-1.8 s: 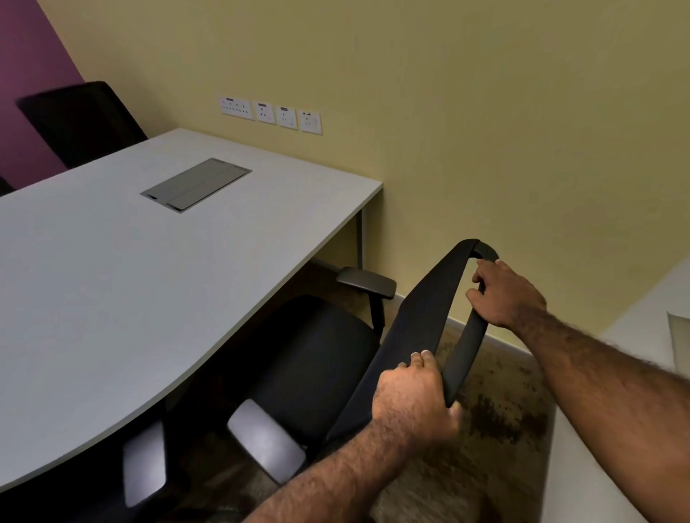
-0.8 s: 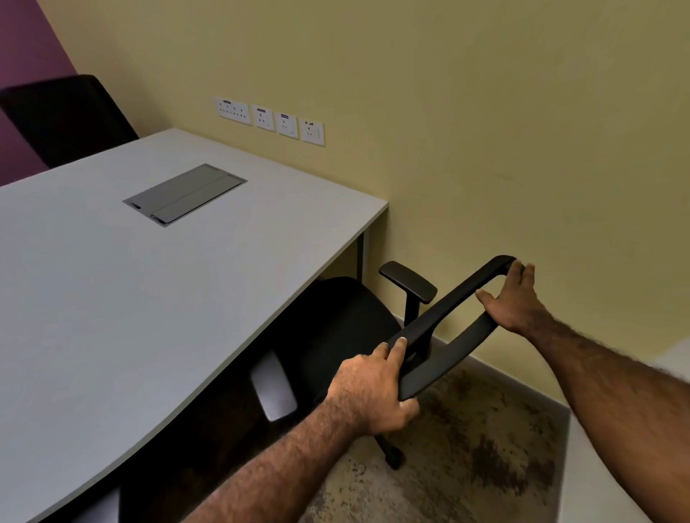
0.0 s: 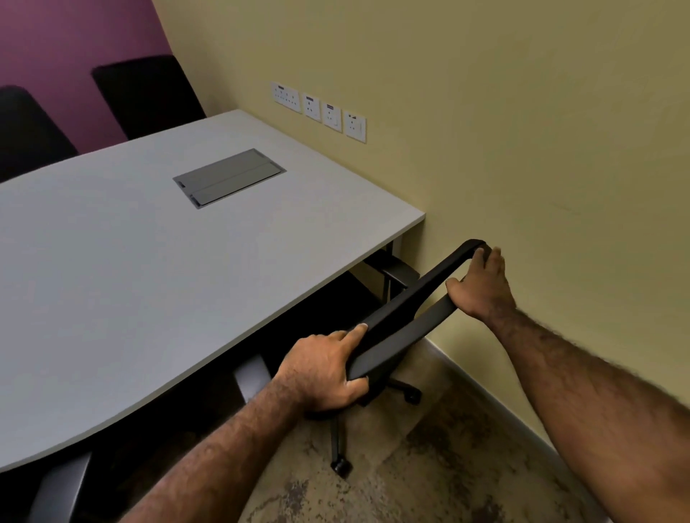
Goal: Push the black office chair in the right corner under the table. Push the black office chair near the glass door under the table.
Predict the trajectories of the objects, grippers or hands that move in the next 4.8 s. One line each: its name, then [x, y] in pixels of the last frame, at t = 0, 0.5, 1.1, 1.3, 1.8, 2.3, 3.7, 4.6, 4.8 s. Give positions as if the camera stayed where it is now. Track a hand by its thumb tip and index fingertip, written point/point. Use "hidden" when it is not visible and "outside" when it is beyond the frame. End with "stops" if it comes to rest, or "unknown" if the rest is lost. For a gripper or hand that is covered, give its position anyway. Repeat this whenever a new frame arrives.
black office chair: [377, 340] [352, 325] [343, 319] [340, 319] [341, 306] [339, 294] [338, 300] stops
left hand: [371, 373]/[365, 311] [346, 327]/[338, 280] [329, 311]/[325, 269] [321, 306]/[318, 267] [319, 291]/[315, 256] [326, 286]/[306, 251] [1, 496]/outside unknown
right hand: [450, 280]/[484, 249] [409, 247]/[441, 220] [398, 237]/[427, 210] [392, 234]/[420, 208] [389, 224]/[416, 202] [381, 214]/[407, 197] [131, 379]/[155, 348] outside unknown

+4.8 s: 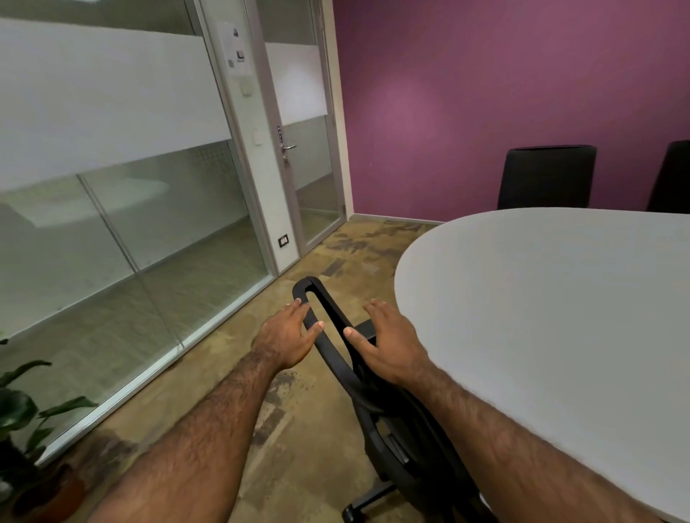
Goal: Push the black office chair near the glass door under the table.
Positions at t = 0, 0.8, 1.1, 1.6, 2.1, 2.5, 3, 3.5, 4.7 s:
black office chair: [394, 415] [387, 405] [386, 402] [381, 432] [407, 484] outside [508, 511] [548, 488] outside
left hand: [320, 319]/[306, 299] [324, 294]/[328, 280] [316, 292]/[329, 285] [308, 307]/[317, 301] [328, 351]/[335, 348] [373, 411]/[356, 411] [443, 412]/[411, 413] [511, 386]/[478, 383] [523, 494]/[483, 477]
right hand: [347, 327]/[365, 303] [332, 320]/[368, 328] [340, 329]/[380, 361] [306, 362]/[357, 405] [361, 440]/[386, 503] outside outside outside outside

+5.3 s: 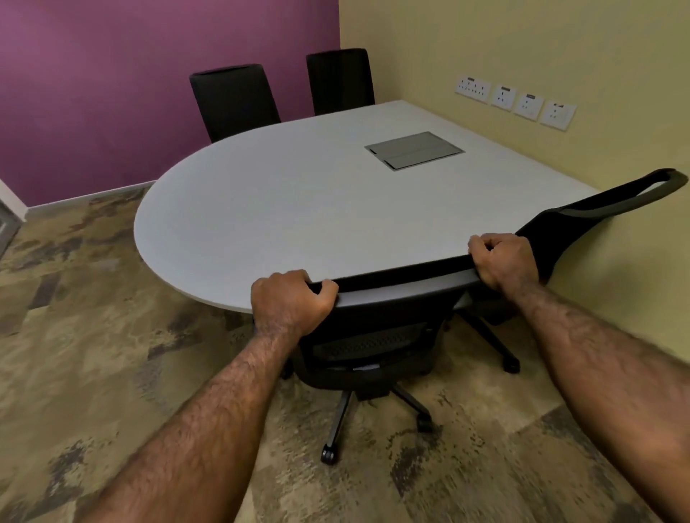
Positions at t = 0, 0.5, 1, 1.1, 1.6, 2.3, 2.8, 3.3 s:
black office chair: [377, 340] [365, 319] [357, 354] [354, 368] [362, 356] [366, 347] [363, 343] [363, 362]
left hand: [327, 279]/[309, 295] [306, 256]/[297, 268] [302, 300]/[287, 309] [291, 311]/[279, 319] [315, 297]/[292, 311] [344, 292]/[317, 311] [328, 279]/[307, 297] [330, 300]/[308, 302]
right hand: [473, 237]/[480, 263] [449, 231]/[457, 259] [447, 266]/[461, 291] [446, 280]/[457, 306] [464, 258]/[467, 277] [475, 246]/[482, 264] [477, 240]/[481, 264] [452, 261]/[466, 274]

